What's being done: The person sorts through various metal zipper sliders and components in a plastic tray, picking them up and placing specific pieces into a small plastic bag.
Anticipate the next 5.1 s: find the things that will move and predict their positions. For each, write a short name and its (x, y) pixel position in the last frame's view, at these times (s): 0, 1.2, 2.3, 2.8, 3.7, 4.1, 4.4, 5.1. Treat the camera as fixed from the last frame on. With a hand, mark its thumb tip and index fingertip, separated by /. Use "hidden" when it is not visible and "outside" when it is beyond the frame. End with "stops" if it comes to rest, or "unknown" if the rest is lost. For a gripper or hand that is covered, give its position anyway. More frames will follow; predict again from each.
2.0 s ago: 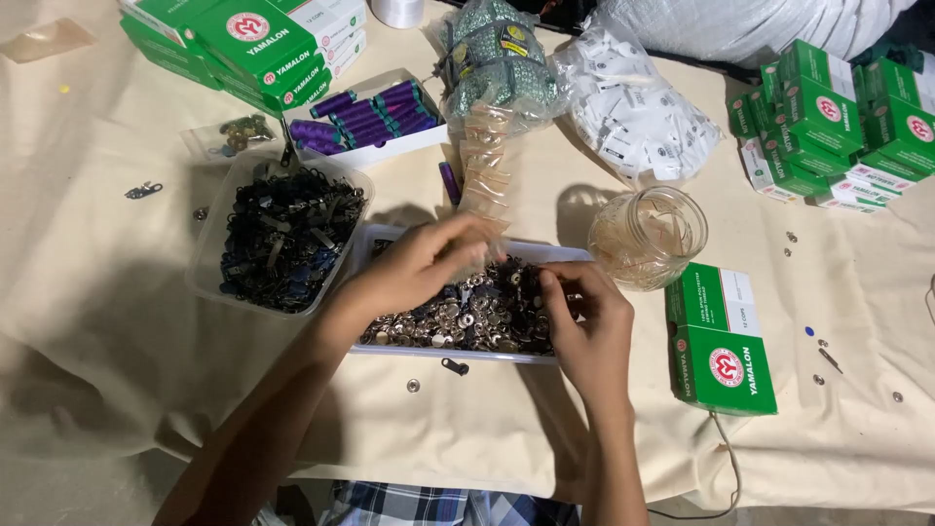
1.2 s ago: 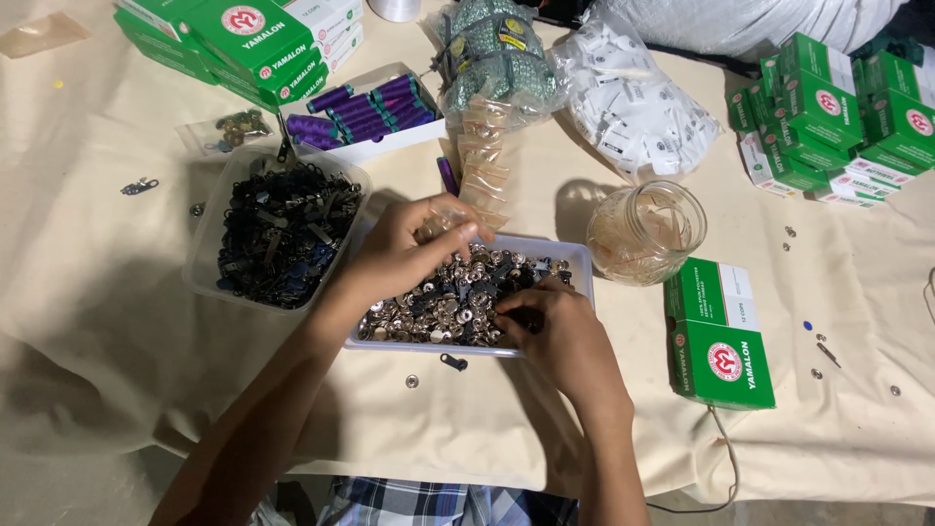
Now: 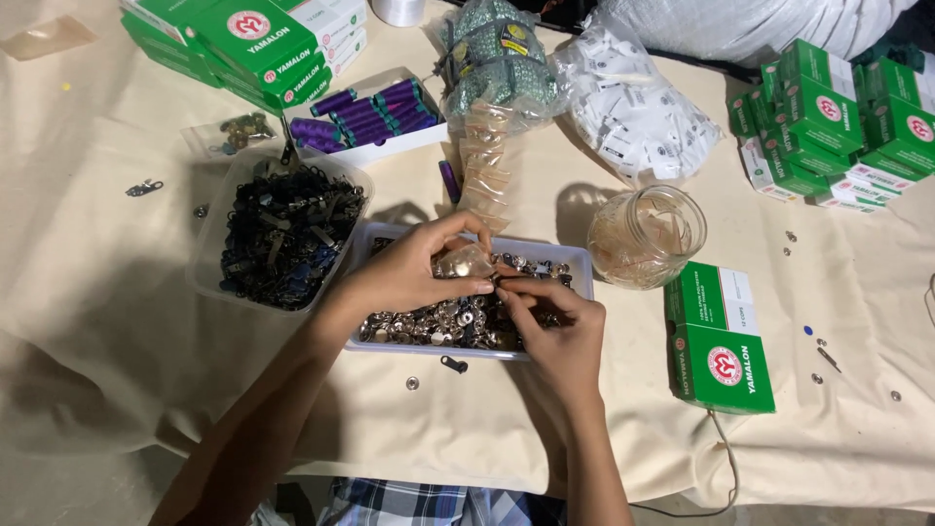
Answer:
small clear plastic bag of metal parts: (463, 263) (467, 263) (470, 281) (473, 284) (483, 283) (530, 199) (510, 230) (510, 230)
left hand: (488, 291)/(493, 250) (489, 292)/(494, 227) (493, 302)/(508, 281) (490, 312)/(510, 261) (487, 276)/(495, 260) (465, 223)/(468, 217) (473, 242)/(480, 237) (479, 248)/(482, 247)
right hand: (495, 290)/(500, 282) (495, 294)/(493, 282) (505, 289)/(509, 286) (493, 299)/(499, 289) (494, 294)/(524, 250) (558, 208)/(562, 196) (540, 232)/(535, 221) (587, 229)/(594, 204)

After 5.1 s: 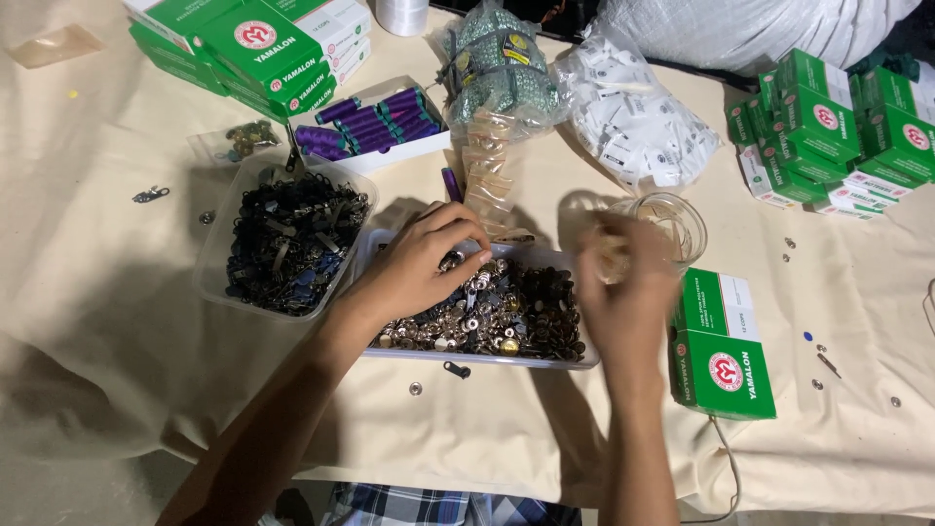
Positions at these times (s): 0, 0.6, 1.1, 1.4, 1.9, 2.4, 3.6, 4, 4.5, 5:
small clear zip bag: hidden hidden hidden (703, 210) (553, 257) (506, 283) (479, 275) (479, 284) (484, 303) (488, 296)
left hand: (483, 253)/(486, 252) (520, 283)/(522, 249) (530, 228)/(536, 233) (545, 241)/(550, 246) (540, 299)/(540, 257) (512, 274)/(521, 251) (459, 221)/(489, 229) (474, 247)/(506, 246) (498, 275)/(522, 265) (499, 289)/(517, 268)
right hand: (590, 235)/(597, 211) (646, 212)/(633, 256) (679, 232)/(685, 203) (725, 228)/(749, 203) (572, 270)/(611, 229) (523, 272)/(523, 261) (482, 328)/(473, 305) (502, 305)/(505, 291) (507, 288)/(519, 288) (503, 304)/(518, 297)

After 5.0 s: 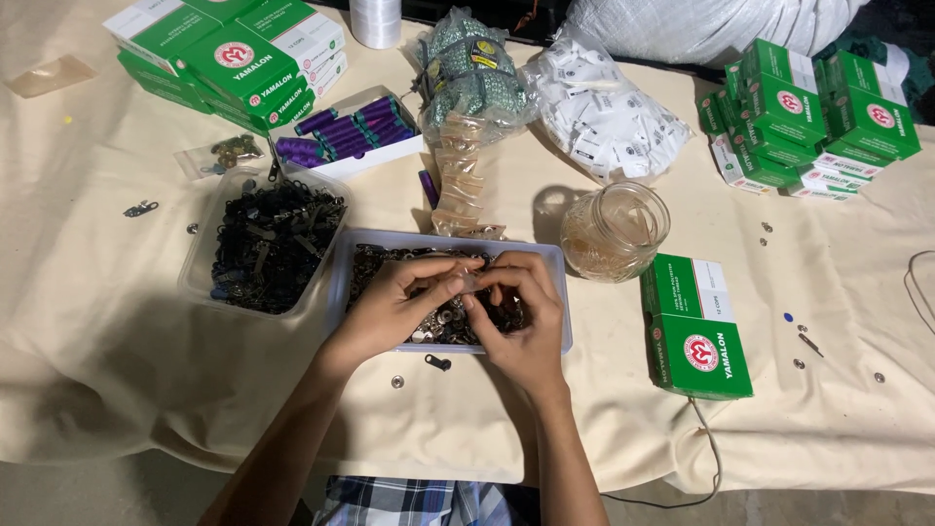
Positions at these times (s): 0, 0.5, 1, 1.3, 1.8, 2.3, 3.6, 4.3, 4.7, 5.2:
small clear zip bag: (451, 285) (444, 290) (439, 291) (432, 281) (435, 239) (449, 246) (435, 233) (439, 237) stops
left hand: (462, 277)/(480, 258) (468, 290)/(480, 261) (469, 298)/(481, 267) (462, 282)/(472, 268) (457, 253)/(461, 228) (472, 266)/(479, 222) (432, 215)/(458, 202) (451, 228)/(459, 227) (454, 233)/(460, 241) (454, 241)/(458, 246)
right hand: (465, 291)/(479, 284) (468, 306)/(475, 312) (466, 299)/(460, 292) (462, 292)/(451, 288) (496, 272)/(491, 259) (466, 304)/(458, 292) (474, 291)/(469, 272) (477, 263)/(472, 255) (474, 278)/(463, 266) (468, 283)/(454, 270)

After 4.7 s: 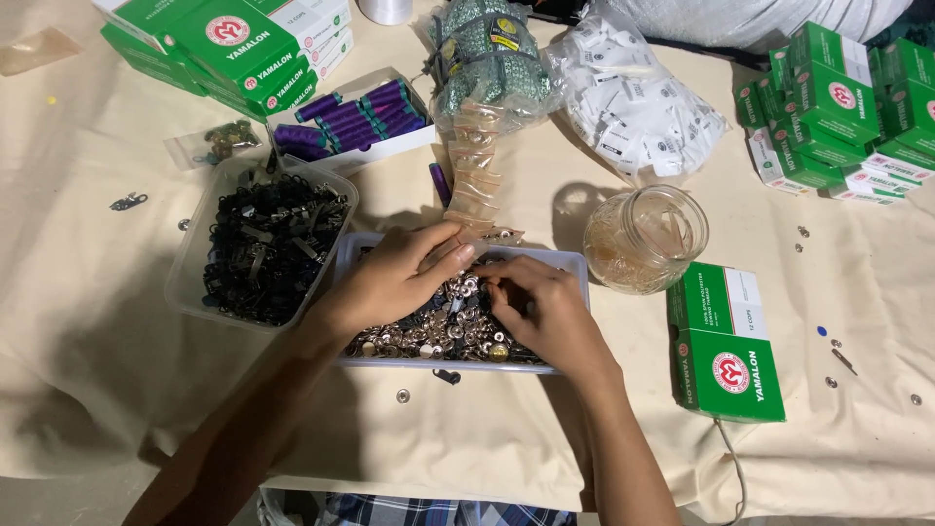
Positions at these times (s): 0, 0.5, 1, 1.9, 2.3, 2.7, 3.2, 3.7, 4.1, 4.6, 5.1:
small clear zip bag: (454, 247) (456, 249) (459, 250) (458, 268) (461, 269) (454, 242) (457, 266) (478, 259) (466, 253) (467, 273) (466, 274)
left hand: (469, 242)/(475, 249) (469, 250)/(472, 254) (471, 259)/(478, 243) (486, 298)/(495, 247) (484, 290)/(495, 249) (461, 231)/(478, 218) (456, 294)/(444, 269) (493, 276)/(495, 244) (489, 274)/(494, 226) (490, 315)/(501, 252) (488, 314)/(502, 249)
right hand: (490, 292)/(477, 278) (482, 296)/(468, 281) (485, 280)/(481, 272) (503, 269)/(493, 263) (500, 276)/(506, 269) (477, 305)/(476, 291) (477, 332)/(472, 315) (467, 337)/(460, 317) (487, 299)/(480, 284) (520, 268)/(519, 253) (512, 270)/(514, 254)

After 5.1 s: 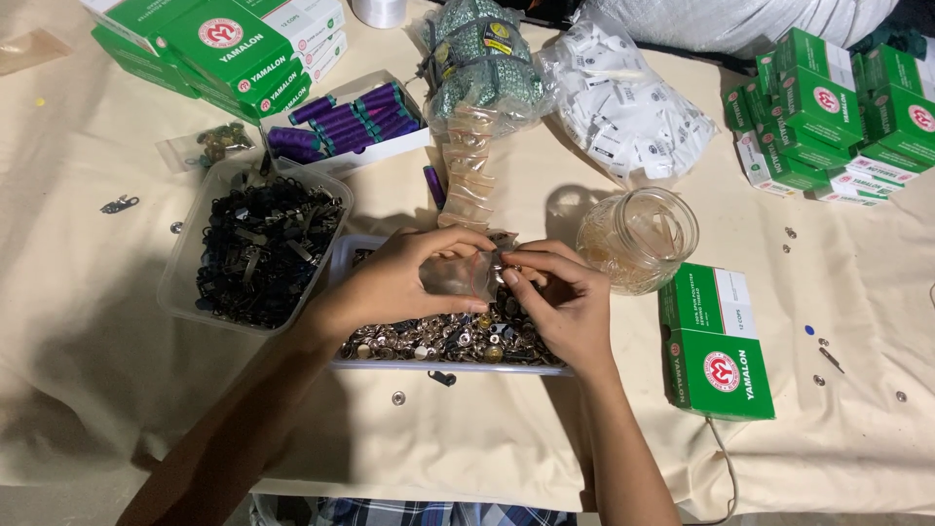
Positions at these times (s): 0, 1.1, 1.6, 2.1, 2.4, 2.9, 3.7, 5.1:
small clear zip bag: (460, 275) (448, 230) (457, 274) (449, 237) (433, 234) (467, 262) (454, 234) (455, 237)
left hand: (483, 315)/(496, 250) (451, 235)/(467, 194) (484, 288)/(498, 252) (442, 220)/(470, 212) (417, 196)/(475, 207) (476, 271)/(488, 241) (455, 233)/(469, 223) (464, 235)/(477, 229)
right hand: (506, 271)/(508, 255) (465, 342)/(455, 333) (495, 279)/(496, 271) (440, 345)/(434, 326) (443, 344)/(435, 335) (515, 262)/(516, 250) (452, 344)/(443, 324) (465, 334)/(449, 326)

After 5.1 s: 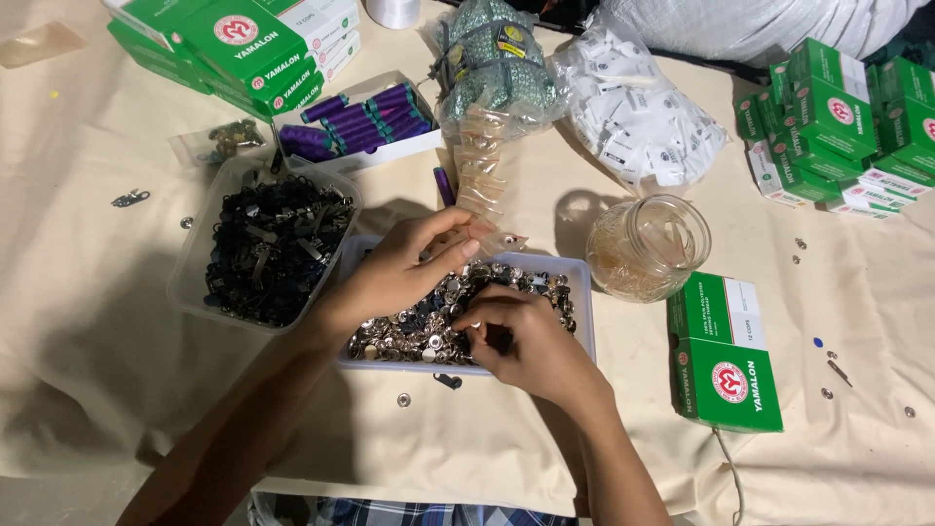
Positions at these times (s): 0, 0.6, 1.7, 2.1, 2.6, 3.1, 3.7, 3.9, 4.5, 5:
small clear zip bag: (467, 240) (469, 240) (465, 237) (468, 253) (467, 250) (464, 250) (464, 251) (465, 247) (467, 266) (467, 265)
small silver metal snap: hidden hidden hidden hidden hidden hidden (492, 271) (504, 266) (521, 268) hidden
left hand: (477, 238)/(490, 232) (477, 242)/(490, 229) (462, 231)/(482, 222) (464, 248)/(474, 255) (462, 240)/(471, 249) (461, 233)/(470, 246) (476, 258)/(486, 231) (478, 257)/(482, 225) (491, 302)/(501, 234) (490, 299)/(499, 231)
right hand: (475, 337)/(459, 329) (489, 294)/(487, 285) (489, 308)/(485, 297) (483, 301)/(466, 292) (466, 309)/(458, 293) (466, 308)/(460, 293) (490, 282)/(503, 271) (501, 276)/(512, 265) (511, 272)/(525, 251) (526, 274)/(518, 240)

